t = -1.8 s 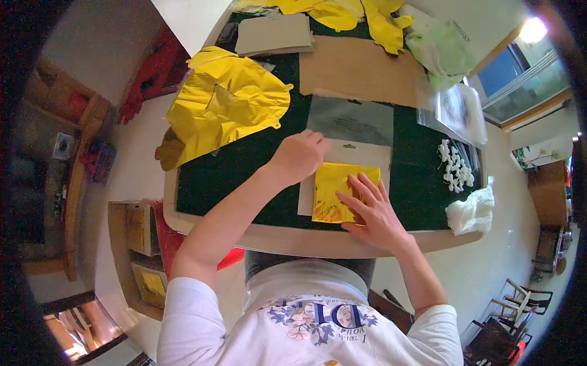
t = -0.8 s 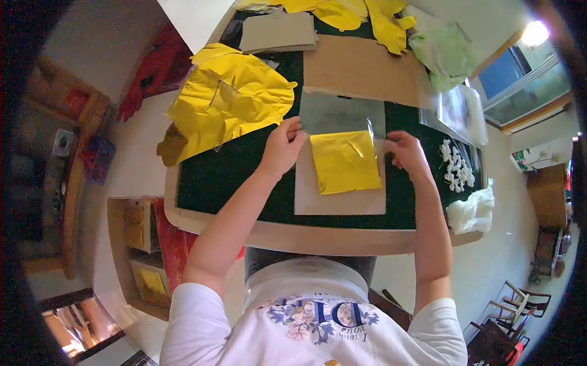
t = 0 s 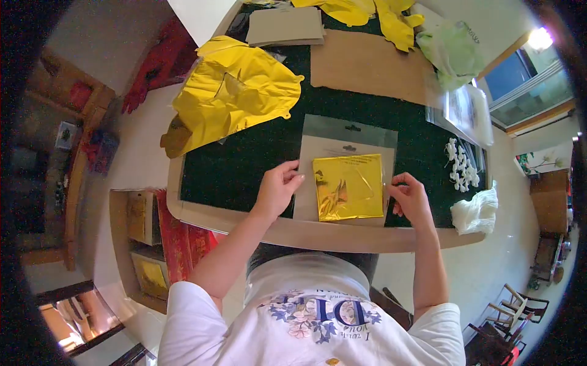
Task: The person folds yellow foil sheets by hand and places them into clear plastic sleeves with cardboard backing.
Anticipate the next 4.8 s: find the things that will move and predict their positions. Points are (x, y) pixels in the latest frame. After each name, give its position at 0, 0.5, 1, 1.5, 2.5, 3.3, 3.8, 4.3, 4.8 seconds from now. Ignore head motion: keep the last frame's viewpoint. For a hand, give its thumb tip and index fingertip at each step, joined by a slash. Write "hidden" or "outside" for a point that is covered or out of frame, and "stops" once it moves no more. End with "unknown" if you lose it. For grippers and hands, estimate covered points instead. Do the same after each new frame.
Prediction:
folded yellow foil square: (349, 187) (353, 175) (353, 169) (354, 169) (353, 175) (349, 168) stops
cardboard backing card with hang hole: (346, 181) (350, 168) (349, 167) (349, 166) (347, 167) (344, 160) stops
left hand: (302, 177)/(300, 163) (309, 188)/(307, 171) (320, 211)/(328, 197) (325, 216)/(333, 203) (339, 180)/(341, 152) (371, 178)/(382, 153) stops
right hand: (387, 186)/(390, 185) (388, 193)/(397, 181) (361, 200)/(359, 193) (396, 182)/(395, 172) (399, 157)/(398, 150) (394, 208)/(390, 191) (399, 206)/(391, 193) (454, 162)/(452, 156) (481, 156)/(483, 155)

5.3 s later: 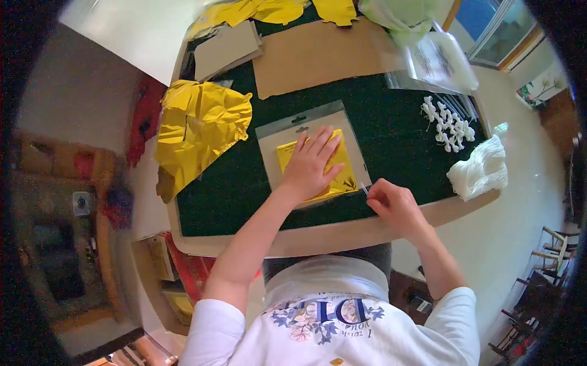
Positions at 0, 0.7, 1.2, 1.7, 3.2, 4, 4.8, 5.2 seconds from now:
clear plastic straw: (364, 188) (359, 175) (351, 169) (351, 169) hidden hidden hidden hidden
left hand: (340, 166)/(339, 137) (340, 165)/(336, 135) (340, 164)/(335, 136) (309, 202)/(305, 174) (320, 156)/(316, 136) (322, 158)/(320, 135) (328, 152)/(331, 130) (329, 151)/(332, 131)
right hand: (371, 202)/(373, 194) (369, 196)/(369, 185) (362, 152)/(360, 143) (365, 182)/(368, 175) (362, 162)/(366, 162) stops

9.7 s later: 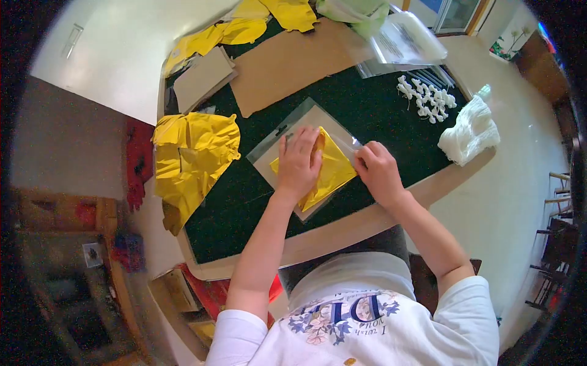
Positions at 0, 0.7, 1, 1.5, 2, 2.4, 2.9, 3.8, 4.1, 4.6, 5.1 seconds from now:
right hand: (357, 159)/(361, 157) (355, 161)/(358, 160) (366, 162)/(370, 158) (353, 154)/(358, 153) (351, 154)/(355, 154) (350, 155)/(354, 155) (350, 155)/(354, 156) (348, 135)/(333, 126) (332, 135)/(322, 132) (339, 134)/(329, 128) (339, 150)/(327, 141)

